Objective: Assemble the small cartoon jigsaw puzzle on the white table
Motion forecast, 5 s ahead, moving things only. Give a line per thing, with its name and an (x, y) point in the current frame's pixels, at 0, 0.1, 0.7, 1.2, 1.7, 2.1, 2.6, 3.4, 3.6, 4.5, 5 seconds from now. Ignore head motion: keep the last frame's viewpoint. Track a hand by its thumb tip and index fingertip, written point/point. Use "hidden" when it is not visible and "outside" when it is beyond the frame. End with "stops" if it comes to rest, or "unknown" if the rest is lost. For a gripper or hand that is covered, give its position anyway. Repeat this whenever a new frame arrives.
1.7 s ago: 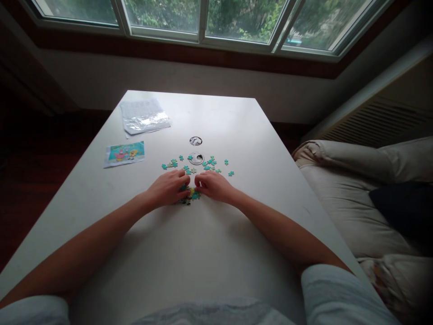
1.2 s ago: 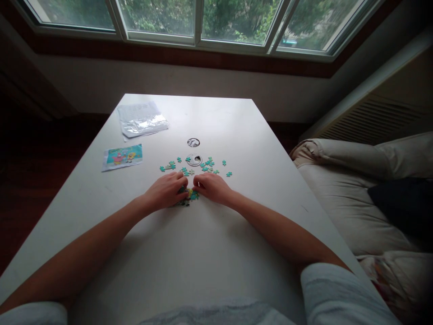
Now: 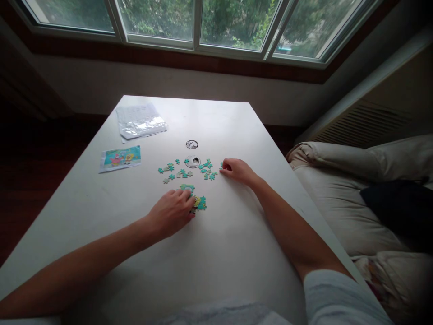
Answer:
partly assembled cartoon puzzle: (191, 199) (190, 200) (187, 196) (187, 196) (189, 196) (190, 197) (190, 196) (190, 196) (190, 196) (181, 202) (181, 201)
small teal puzzle piece: (223, 172) (223, 172) (222, 168) (222, 168) (207, 179) (202, 190) (200, 190) (199, 191) (199, 189) hidden hidden
left hand: (193, 215)/(193, 204) (195, 227)/(198, 212) (196, 223)/(198, 205) (200, 229)/(200, 210) (200, 231)/(203, 211) (200, 233)/(204, 214) (200, 233)/(203, 214) (199, 234)/(204, 215) (199, 234)/(204, 214) (190, 256)/(200, 232) (190, 253)/(196, 231)
right hand: (223, 171)/(226, 171) (223, 167)/(227, 170) (223, 172)/(221, 168) (223, 172)/(223, 168) (209, 181)/(211, 180) (207, 192)/(206, 190) (204, 192)/(204, 190) (200, 191)/(204, 190) (200, 188)/(203, 188) (198, 181)/(198, 177) (196, 186)/(198, 185)

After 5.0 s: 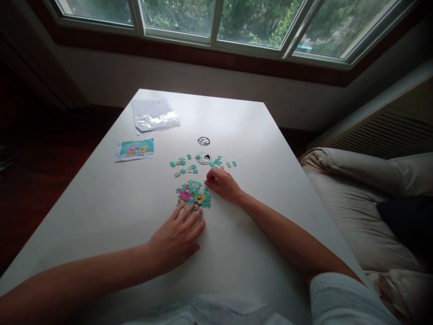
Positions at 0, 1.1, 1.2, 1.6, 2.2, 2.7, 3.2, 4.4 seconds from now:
small teal puzzle piece: (207, 180) (194, 186) (195, 186) (195, 188) (184, 195) stops
left hand: (199, 246)/(206, 226) (196, 192)/(194, 194) (196, 193)/(195, 195) (196, 192)/(194, 196) (184, 196)/(180, 201) (182, 195)/(177, 201) (183, 197)/(177, 200) (184, 197)/(180, 201)
right hand: (207, 182)/(209, 182) (201, 190)/(197, 187) (201, 189)/(197, 185) (200, 191)/(197, 189) (202, 192)/(199, 193) (200, 194)/(199, 195) stops

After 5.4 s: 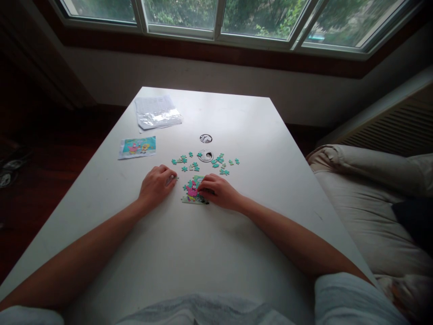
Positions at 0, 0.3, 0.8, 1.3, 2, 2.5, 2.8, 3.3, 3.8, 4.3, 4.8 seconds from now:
partly assembled cartoon puzzle: (197, 191) (197, 191) (197, 191) (197, 191) (197, 191) (197, 191) (198, 190) (193, 183) stops
small pale green puzzle piece: (175, 177) (178, 180) (185, 183) (192, 186) (192, 189) (193, 189) (201, 185) (207, 189) stops
left hand: (174, 179)/(176, 177) (177, 183)/(178, 181) (187, 184)/(183, 181) (192, 191)/(193, 186) (194, 189)/(186, 189) (194, 191)/(189, 190) (191, 195)/(191, 196) (191, 205)/(198, 196) (192, 204)/(199, 195) (192, 203)/(199, 194) (195, 205)/(202, 193)
right hand: (200, 193)/(199, 194) (200, 192)/(199, 193) (200, 192)/(199, 193) (199, 191)/(201, 192) (196, 195)/(198, 193) (198, 192)/(198, 191) (205, 189)/(201, 189) (211, 191)/(210, 191) (206, 190)/(209, 191) stops

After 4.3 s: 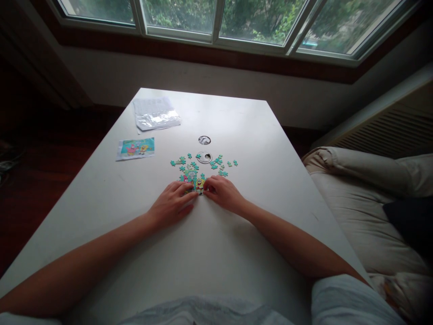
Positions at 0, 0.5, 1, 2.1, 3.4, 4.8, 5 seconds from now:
partly assembled cartoon puzzle: (193, 183) (193, 183) (192, 183) (187, 185) (196, 191) (195, 195) (195, 195)
small green puzzle piece: hidden hidden hidden (191, 164) (197, 170) (188, 181) (188, 181)
left hand: (192, 204)/(198, 195) (195, 207)/(201, 194) (197, 209)/(202, 195) (194, 214)/(199, 200) (202, 239)/(212, 224) (180, 187)/(181, 186) (179, 187)/(181, 187)
right hand: (206, 193)/(206, 191) (205, 190)/(207, 189) (207, 188)/(206, 189) (190, 166)/(188, 163) (201, 172)/(200, 170) (192, 185)/(188, 182) (191, 187)/(189, 183)

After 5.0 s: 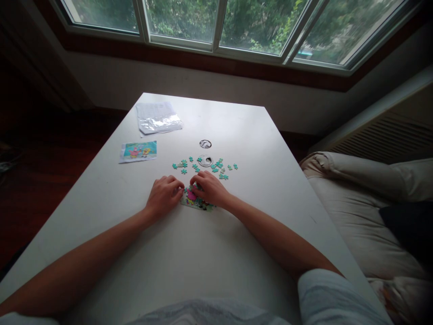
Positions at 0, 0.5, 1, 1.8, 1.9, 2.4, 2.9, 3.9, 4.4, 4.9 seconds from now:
partly assembled cartoon puzzle: (198, 197) (198, 197) (198, 197) (198, 197) (198, 197) (198, 197) (198, 197) (195, 192) (189, 190) (181, 188)
small green puzzle piece: (190, 184) (188, 187) (186, 186) (179, 197) (179, 197) (180, 197) (182, 198) hidden hidden hidden
small teal puzzle piece: hidden hidden hidden hidden hidden hidden hidden hidden (222, 169) (212, 173)
left hand: (182, 190)/(184, 190) (185, 188)/(185, 190) (184, 186)/(183, 188) (176, 195)/(175, 199) (176, 196)/(176, 199) (178, 196)/(175, 200) (183, 198)/(175, 201) (181, 216)/(182, 204) (193, 225)/(199, 211) (190, 220)/(194, 203)
right hand: (193, 189)/(192, 186) (191, 187)/(194, 186) (189, 189)/(191, 191) (195, 186)/(195, 188) (195, 189)/(193, 190) (195, 190)/(193, 191) (195, 190)/(193, 192) (214, 170)/(213, 171) (222, 171)/(225, 170) (213, 175)/(214, 174)

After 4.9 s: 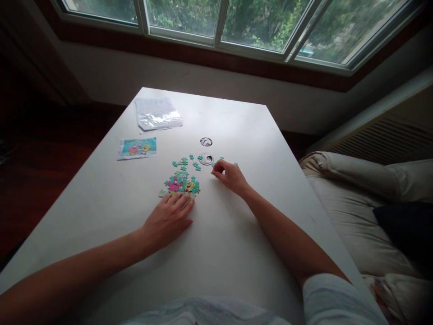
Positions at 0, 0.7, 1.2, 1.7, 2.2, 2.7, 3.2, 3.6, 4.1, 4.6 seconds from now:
small teal puzzle piece: (213, 172) (196, 190) (196, 190) hidden hidden hidden hidden hidden hidden hidden
small green puzzle piece: hidden hidden hidden hidden (180, 162) (182, 165) (199, 174) (203, 184) (204, 192) (201, 193)
right hand: (214, 173)/(215, 172) (198, 193)/(197, 193) (198, 193)/(197, 192) (200, 190)/(197, 190) (180, 163)/(180, 160) (184, 164)/(181, 164) (205, 176)/(202, 175) (208, 186)/(203, 185) (205, 193)/(205, 195) (205, 193)/(204, 196)

